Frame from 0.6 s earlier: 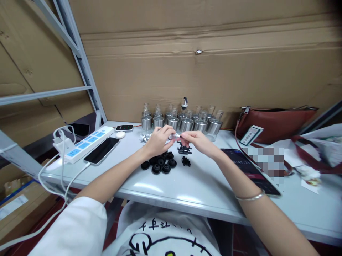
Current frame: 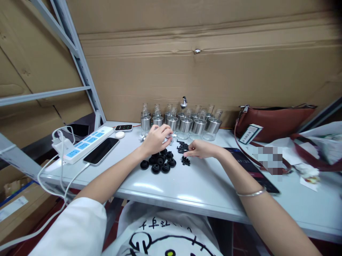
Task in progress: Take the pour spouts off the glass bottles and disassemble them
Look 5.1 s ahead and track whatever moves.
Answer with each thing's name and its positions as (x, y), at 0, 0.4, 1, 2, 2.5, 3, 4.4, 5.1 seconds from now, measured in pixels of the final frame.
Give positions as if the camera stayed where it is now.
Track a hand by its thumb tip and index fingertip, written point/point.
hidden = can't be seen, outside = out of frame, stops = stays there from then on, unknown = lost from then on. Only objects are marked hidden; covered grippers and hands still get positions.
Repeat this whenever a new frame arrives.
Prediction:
silver pour spout: (172, 136) (171, 136) (174, 135) (169, 134) (169, 134) (166, 132) (164, 134) (153, 136)
black rubber stopper: hidden hidden (178, 135) (174, 136) (173, 134) (170, 134) (168, 136) (169, 151)
left hand: (171, 137)/(172, 134) (175, 138)/(172, 137) (175, 135)/(166, 140) (168, 129)/(162, 136) (171, 126)/(161, 135) (168, 126)/(161, 134) (165, 124)/(154, 135) (154, 136)/(154, 136)
right hand: (180, 156)/(195, 156) (179, 139)/(186, 152) (177, 131)/(180, 137) (175, 131)/(177, 137) (171, 137)/(177, 136) (171, 139)/(174, 138) (173, 141)/(170, 144) (172, 154)/(166, 152)

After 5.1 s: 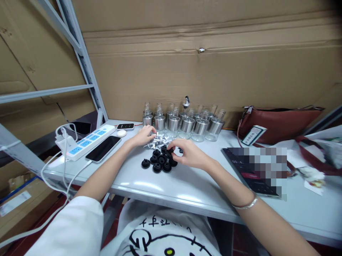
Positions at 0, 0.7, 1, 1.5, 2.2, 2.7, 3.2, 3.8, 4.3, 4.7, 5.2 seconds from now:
glass bottle with steel sleeve: (185, 115) (185, 115) (185, 115) (187, 112) (202, 118) (209, 121) (206, 122) (204, 144) (216, 147) (187, 143) (184, 132)
silver pour spout with black stopper: (186, 102) (186, 102) (186, 102) (189, 98) (196, 93) (190, 113) (190, 113) (187, 120) (188, 118) (179, 116) (177, 113)
small black spout cap: (187, 97) (187, 97) (187, 97) (188, 94) (191, 86) (180, 109) (179, 109) (176, 112) (176, 109) (173, 104) (172, 104)
left hand: (156, 136)/(155, 135) (162, 130)/(163, 125) (180, 110)/(179, 101) (186, 107)/(191, 103) (194, 108)/(202, 98) (193, 122)/(172, 130) (195, 112)/(171, 128) (190, 121)/(174, 132) (190, 118)/(175, 130) (182, 111)/(167, 117) (182, 108)/(166, 116)
right hand: (174, 153)/(168, 152) (172, 149)/(171, 150) (181, 136)/(180, 140) (191, 128)/(189, 133) (189, 126)/(207, 108) (205, 122)/(211, 111) (200, 126)/(206, 113) (209, 158)/(194, 149) (228, 147)/(187, 141) (187, 156)/(179, 133) (179, 141)/(181, 123)

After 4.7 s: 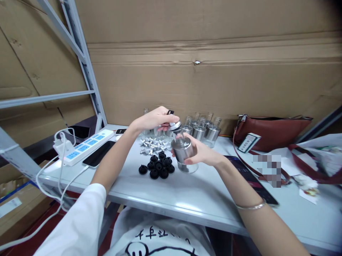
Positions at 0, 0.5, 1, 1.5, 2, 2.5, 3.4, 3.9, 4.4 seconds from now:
glass bottle with steel sleeve: (183, 150) (182, 138) (190, 131) (184, 131) stops
silver pour spout with black stopper: (175, 124) (174, 121) (166, 105) (166, 107) (168, 108) (179, 108) (178, 109) (164, 98) hidden
small black spout cap: (170, 112) (170, 112) (156, 99) (156, 102) (160, 106) (172, 110) (171, 110) (158, 101) hidden
left hand: (178, 119)/(164, 125) (179, 116)/(163, 123) (167, 98)/(158, 113) (168, 102)/(159, 115) (168, 104)/(165, 115) (179, 110)/(175, 115) (178, 111)/(176, 112) (164, 100)/(162, 102) unknown
right hand: (183, 162)/(176, 139) (176, 148)/(178, 129) (182, 138)/(190, 126) (178, 135)/(185, 124) (180, 132)/(184, 122) (183, 132)/(181, 111) (186, 113)/(191, 114) (196, 108)/(197, 112) (206, 107)/(205, 110)

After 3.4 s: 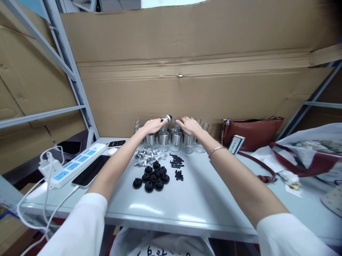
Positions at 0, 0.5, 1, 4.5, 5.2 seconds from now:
silver pour spout with black stopper: (167, 118) (153, 109) hidden (174, 157) (168, 156)
small black spout cap: (161, 120) (148, 112) hidden hidden hidden
left hand: (168, 120)/(166, 121) (153, 110)/(153, 112) unknown
right hand: (176, 121)/(181, 122) (184, 116)/(186, 120) (193, 115)/(193, 117) (177, 150)/(176, 158) (172, 144)/(176, 156)

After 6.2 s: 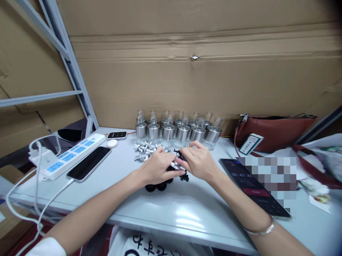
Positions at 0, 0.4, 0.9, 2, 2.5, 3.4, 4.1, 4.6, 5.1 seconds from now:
silver pour spout with black stopper: (175, 164) (165, 154) (165, 153) (170, 160) (169, 160) (163, 155) (164, 156) (164, 156) (169, 153)
small black spout cap: (178, 153) (187, 152) (184, 154) hidden hidden hidden hidden hidden hidden
left hand: (185, 173)/(171, 169) (173, 159)/(162, 158) (170, 158)/(161, 158) (172, 162)/(170, 169) (169, 164)/(165, 164) (166, 158)/(158, 160) (166, 159)/(158, 159) (167, 160)/(158, 160) (172, 160)/(172, 148)
right hand: (177, 158)/(183, 162) (187, 145)/(192, 155) (185, 150)/(188, 161) (181, 155)/(176, 156) (184, 147)/(183, 155) (178, 163)/(185, 162) (180, 164)/(186, 170) (179, 164)/(187, 173) (175, 154)/(171, 154)

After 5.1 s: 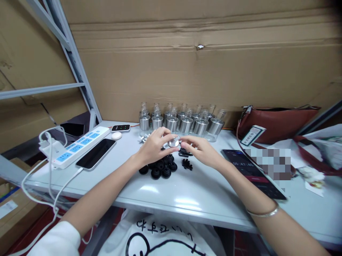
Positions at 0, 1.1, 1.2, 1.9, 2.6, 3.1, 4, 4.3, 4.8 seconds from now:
left hand: (178, 149)/(177, 139) (180, 154)/(177, 142) (179, 154)/(177, 142) (163, 134)/(159, 140) (169, 145)/(167, 133) (153, 131)/(143, 143) (180, 154)/(177, 139) (183, 157)/(176, 142) (181, 155)/(177, 144)
right hand: (180, 144)/(176, 144) (180, 140)/(182, 148) (180, 140)/(183, 148) (179, 142)/(184, 146) (181, 139)/(186, 144) (179, 140)/(184, 146) (178, 142)/(181, 146) (177, 144)/(182, 148) (174, 150)/(185, 150)

